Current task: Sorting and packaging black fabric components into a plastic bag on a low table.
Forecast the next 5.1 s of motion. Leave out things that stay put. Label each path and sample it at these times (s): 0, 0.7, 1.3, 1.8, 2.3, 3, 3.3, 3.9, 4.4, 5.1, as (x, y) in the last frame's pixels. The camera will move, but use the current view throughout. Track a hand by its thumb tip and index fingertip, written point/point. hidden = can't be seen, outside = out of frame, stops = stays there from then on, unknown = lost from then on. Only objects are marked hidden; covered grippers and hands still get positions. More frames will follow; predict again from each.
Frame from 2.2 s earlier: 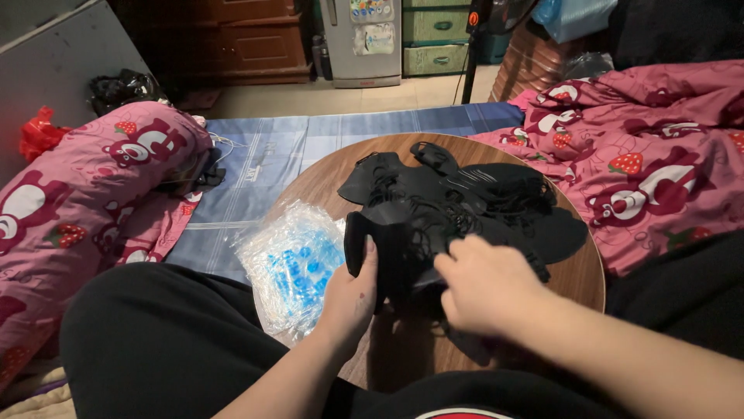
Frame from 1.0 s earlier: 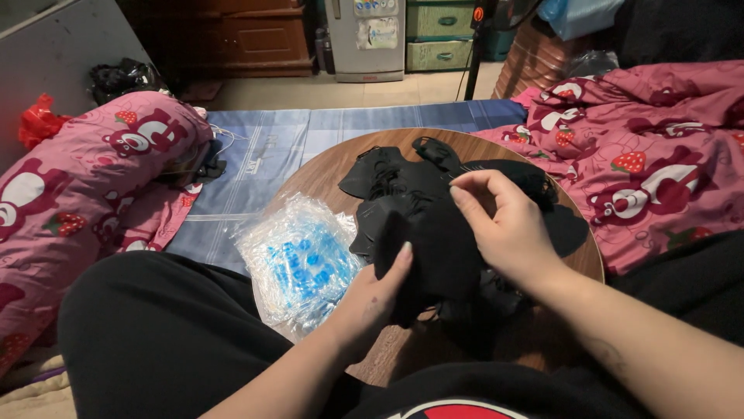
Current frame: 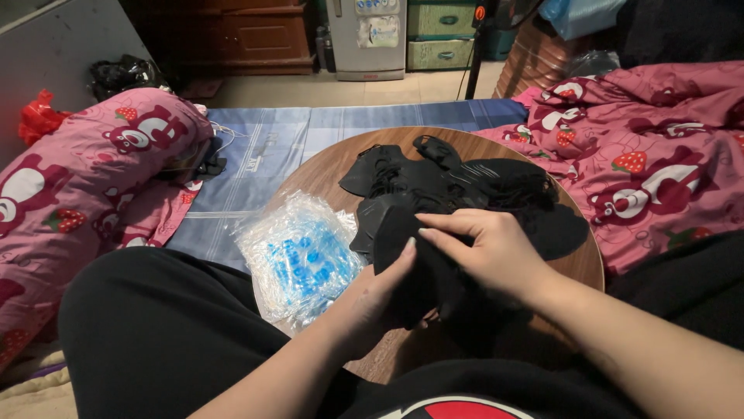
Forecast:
stack of black face masks: (416, 265) (419, 267) (424, 257) (423, 258) (423, 259) (421, 256) (365, 234) (339, 222) (376, 247) (397, 262)
left hand: (408, 242)/(435, 272) (419, 251)/(433, 277) (403, 290)/(419, 264) (414, 285)/(417, 280) (411, 289)/(419, 277) (411, 278)/(415, 279) (344, 212)/(370, 244) (314, 204)/(341, 234) (366, 221)/(393, 247) (385, 227)/(425, 259)
right hand: (433, 238)/(422, 221) (433, 239)/(421, 226) (409, 248)/(409, 216) (409, 259)/(399, 226) (410, 263)/(401, 228) (414, 258)/(404, 222) (435, 250)/(432, 229) (430, 284)/(424, 266) (422, 244)/(418, 234) (438, 218)/(437, 207)

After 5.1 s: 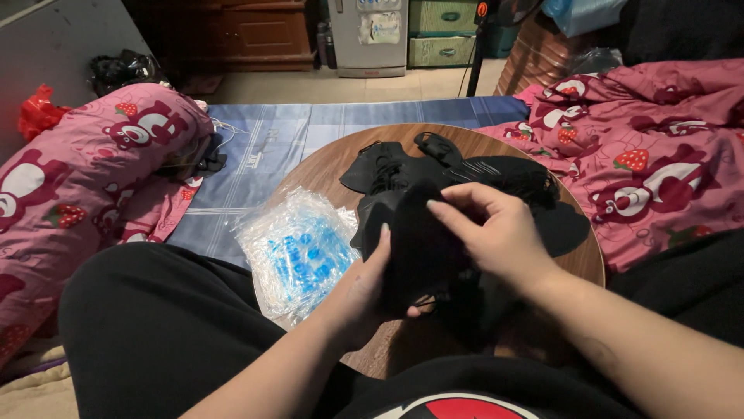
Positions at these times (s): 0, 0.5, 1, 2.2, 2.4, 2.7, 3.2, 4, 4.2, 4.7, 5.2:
stack of black face masks: (398, 258) (409, 259) (417, 264) (396, 241) (376, 236) (347, 227) (342, 228) (388, 254) (398, 259) (396, 253) (415, 266)
black face mask: (428, 235) (421, 251) hidden hidden hidden hidden hidden hidden hidden hidden hidden
black face mask: hidden hidden hidden hidden hidden (414, 244) (415, 237) (415, 234) (430, 233) (464, 209) hidden
left hand: (386, 223)/(425, 256) (356, 217)/(419, 233) (418, 247)/(435, 265) (384, 224)/(394, 263) (362, 209)/(375, 247) (329, 205)/(344, 236) (321, 207)/(338, 238) (385, 230)/(405, 244) (397, 235)/(420, 257) (379, 227)/(414, 254) (398, 231)/(437, 271)
right hand: (438, 214)/(438, 204) (432, 229)/(425, 212) (430, 234)/(422, 219) (422, 261)/(427, 204) (434, 253)/(435, 223) (430, 295)/(420, 247) (430, 271)/(428, 260) (425, 248)/(419, 238) (432, 245)/(440, 193) (485, 192)/(482, 180) (434, 237)/(428, 222)

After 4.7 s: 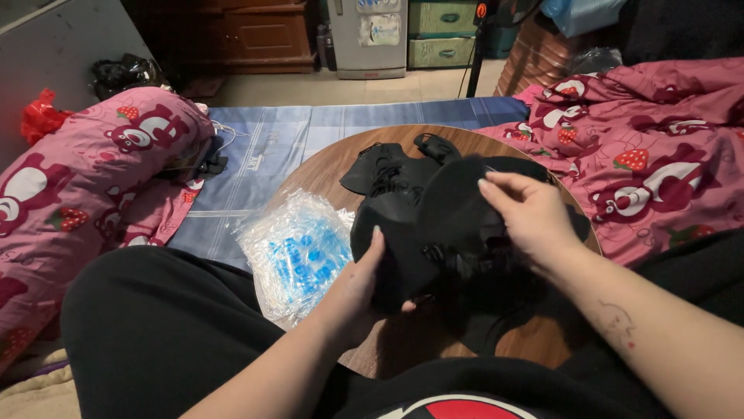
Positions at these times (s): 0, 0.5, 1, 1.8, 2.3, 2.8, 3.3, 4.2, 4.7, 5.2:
stack of black face masks: (395, 254) (414, 266) (417, 272) (415, 273) (414, 252) (408, 243) (431, 252) (430, 245) (431, 258) (440, 253)
clear plastic bag with blue print: (301, 257) (301, 257) (301, 257) (301, 257) (301, 257) (301, 257) (301, 257) (307, 252) (328, 274) (385, 220)
left hand: (378, 227)/(413, 254) (397, 231)/(436, 271) (420, 257)/(435, 271) (420, 283)/(421, 293) (419, 264)/(417, 290) (410, 238)/(406, 269) (416, 254)/(408, 280) (339, 301)/(329, 295) (341, 270)/(347, 266) (415, 285)/(415, 288)
right hand: (483, 192)/(481, 180) (433, 237)/(427, 222) (433, 243)/(424, 231) (408, 271)/(392, 238) (423, 271)/(413, 207) (441, 279)/(434, 209) (436, 229)/(442, 252) (443, 219)/(447, 244) (439, 229)/(438, 252) (451, 211)/(425, 236)

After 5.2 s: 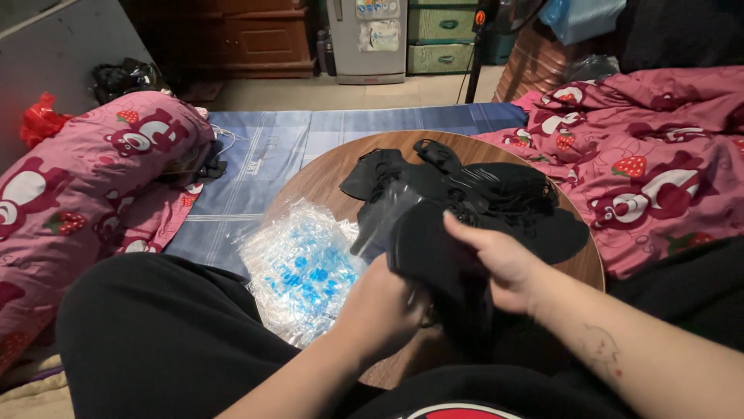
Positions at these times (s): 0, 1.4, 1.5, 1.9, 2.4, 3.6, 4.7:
stack of black face masks: (439, 258) (429, 269) (427, 281) (435, 295) (447, 282) (457, 292) (420, 283)
clear plastic bag with blue print: (386, 227) (402, 205) (406, 219) (408, 234) (399, 205) (418, 224) (425, 279)
left hand: (415, 291)/(415, 294) (390, 225)/(401, 217) (397, 240)/(408, 235) (404, 255)/(410, 257) (418, 258)/(428, 224) (466, 293)/(482, 258) (375, 240)/(375, 251)
right hand: (451, 217)/(425, 242) (451, 257)/(435, 253) (445, 266)/(427, 258) (439, 278)/(423, 265) (446, 238)/(439, 245) (449, 241)/(435, 234) (412, 272)/(417, 269)

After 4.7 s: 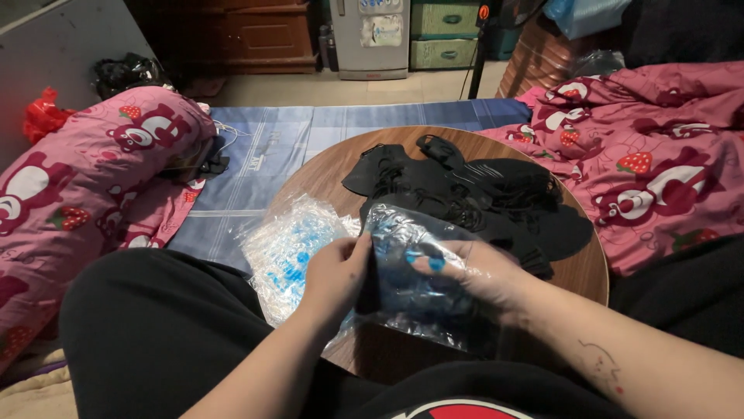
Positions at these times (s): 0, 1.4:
stack of black face masks: (418, 279) (438, 215)
clear plastic bag with blue print: (423, 275) (438, 203)
left hand: (374, 236)/(373, 247) (385, 231)/(408, 241)
right hand: (411, 268)/(416, 266) (468, 212)/(455, 197)

